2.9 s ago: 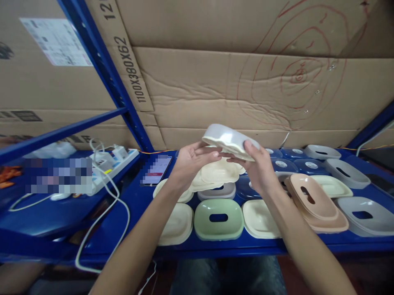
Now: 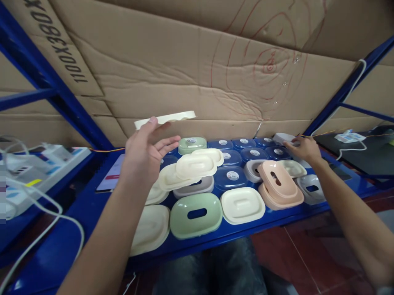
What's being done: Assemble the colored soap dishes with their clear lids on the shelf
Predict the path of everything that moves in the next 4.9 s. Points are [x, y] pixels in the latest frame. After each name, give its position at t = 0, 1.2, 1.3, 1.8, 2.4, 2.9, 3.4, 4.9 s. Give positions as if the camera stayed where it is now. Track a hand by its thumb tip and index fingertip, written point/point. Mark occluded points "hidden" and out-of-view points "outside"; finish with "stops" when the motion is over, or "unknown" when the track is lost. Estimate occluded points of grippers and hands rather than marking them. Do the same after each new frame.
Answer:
cream soap dish base: [165, 120] [204, 144] [207, 146] [245, 189] [244, 202] stops
green slotted soap dish: [192, 146] [192, 146] [192, 146] [192, 146] [192, 146] [192, 146] [182, 147] [140, 129]
left hand: [161, 116]/[159, 125] [204, 157]/[193, 134] [206, 162]/[196, 136] [183, 127]/[184, 131] [185, 129]/[186, 135] [152, 121]/[157, 127] [142, 120]/[151, 127] [120, 117]/[140, 112]

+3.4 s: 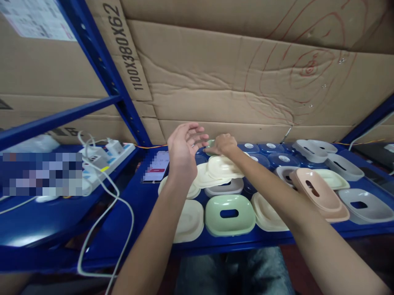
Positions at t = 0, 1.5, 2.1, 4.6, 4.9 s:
green slotted soap dish: [212, 147] [191, 129] [192, 131] [301, 146] [302, 151]
cream soap dish base: hidden [191, 143] [191, 144] [234, 169] [237, 175]
clear lid with sticker: [213, 143] [223, 142] [217, 148] stops
left hand: [194, 122]/[196, 128] [175, 118]/[187, 114] [171, 122]/[183, 115] [219, 159]/[216, 158] [240, 176]/[231, 156]
right hand: [204, 152]/[219, 146] [211, 137]/[229, 141] [205, 144]/[222, 144] [317, 141]/[285, 150] [313, 145]/[285, 151]

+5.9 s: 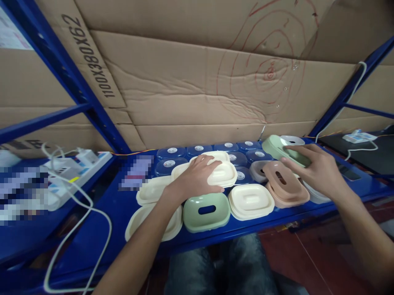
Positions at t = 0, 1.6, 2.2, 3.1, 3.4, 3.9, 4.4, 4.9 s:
green slotted soap dish: [284, 151] [312, 175] [330, 148] [300, 142] stops
left hand: [221, 189]/[222, 166] [220, 186]/[221, 166] [221, 185]/[221, 166] [219, 186]/[221, 167] [217, 185]/[220, 167] [220, 184]/[220, 165] [224, 185]/[223, 168] [214, 147]/[217, 144]
right hand: [283, 159]/[283, 149] [312, 182]/[316, 171] [328, 156]/[334, 152] [299, 147]/[307, 141] [307, 145]/[312, 136] [287, 182]/[278, 166] [255, 213]/[247, 188] [235, 230]/[230, 202]

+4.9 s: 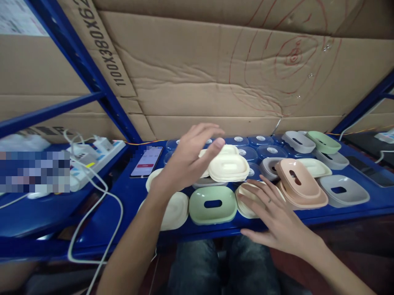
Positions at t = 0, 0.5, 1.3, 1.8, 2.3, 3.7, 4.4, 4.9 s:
cream soap dish base: [256, 197] [256, 197] [256, 197] [256, 197] [256, 197] [257, 211] [233, 238] [241, 232]
green slotted soap dish: [212, 205] [212, 205] [212, 205] [212, 205] [212, 205] [217, 204] [221, 221] [226, 221]
left hand: [224, 140]/[227, 137] [175, 197]/[180, 181] [166, 213]/[159, 198] [164, 213]/[159, 200] [167, 204]/[163, 191] [212, 227]/[215, 213] [210, 249]/[211, 229] [232, 251]/[228, 225]
right hand: [241, 227]/[237, 199] [238, 220]/[236, 210] [256, 214]/[253, 202] [257, 211]/[250, 198] [271, 214]/[262, 203] [275, 238]/[270, 237] [252, 256]/[242, 249] [240, 236]/[234, 248]

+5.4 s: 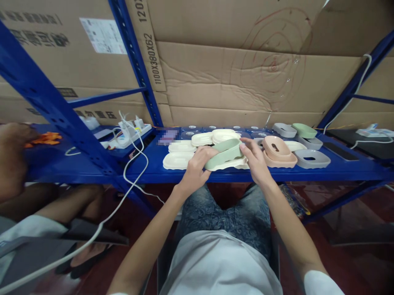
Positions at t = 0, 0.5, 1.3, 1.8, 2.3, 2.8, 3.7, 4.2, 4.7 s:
cream soap dish base: [230, 164] [225, 167] [216, 155] [204, 155] [210, 156] [212, 156] [213, 155] [214, 157] [215, 158]
green slotted soap dish: [223, 153] [225, 154] [216, 154] [203, 146] [209, 148] [211, 148] [212, 146] [213, 147] [215, 149]
clear lid with sticker: hidden hidden hidden hidden [245, 145] [245, 144] [244, 137] [244, 132] [239, 132]
left hand: [209, 164]/[221, 155] [212, 168]/[226, 150] [211, 153]/[209, 148] [192, 145]/[194, 142] [200, 146]/[202, 143] [202, 146]/[203, 140] [202, 145]/[205, 138] [204, 146]/[205, 138] [205, 146]/[207, 139]
right hand: [240, 144]/[239, 142] [236, 153]/[236, 147] [229, 154]/[232, 140] [249, 149]/[249, 144] [238, 148]/[240, 146] [233, 154]/[235, 144] unknown

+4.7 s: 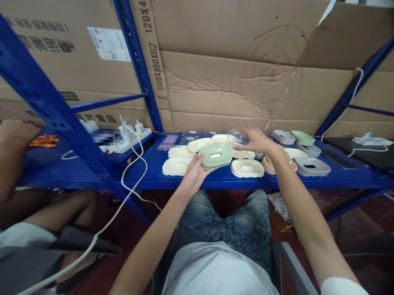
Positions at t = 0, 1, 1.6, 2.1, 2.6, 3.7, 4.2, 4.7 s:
green slotted soap dish: [215, 156] [213, 158] [212, 160] [211, 163] [212, 165] [218, 165] stops
clear lid with sticker: [239, 138] [215, 155] [216, 158] [216, 160] [212, 161] [217, 160] stops
left hand: [206, 152]/[208, 145] [203, 151]/[210, 146] [211, 157]/[209, 152] [208, 158]/[202, 155] [209, 173]/[212, 157] [218, 174]/[214, 154] stops
right hand: [233, 148]/[232, 131] [212, 172]/[206, 145] [210, 176]/[207, 147] [210, 177]/[206, 148] [211, 178]/[209, 151] unknown

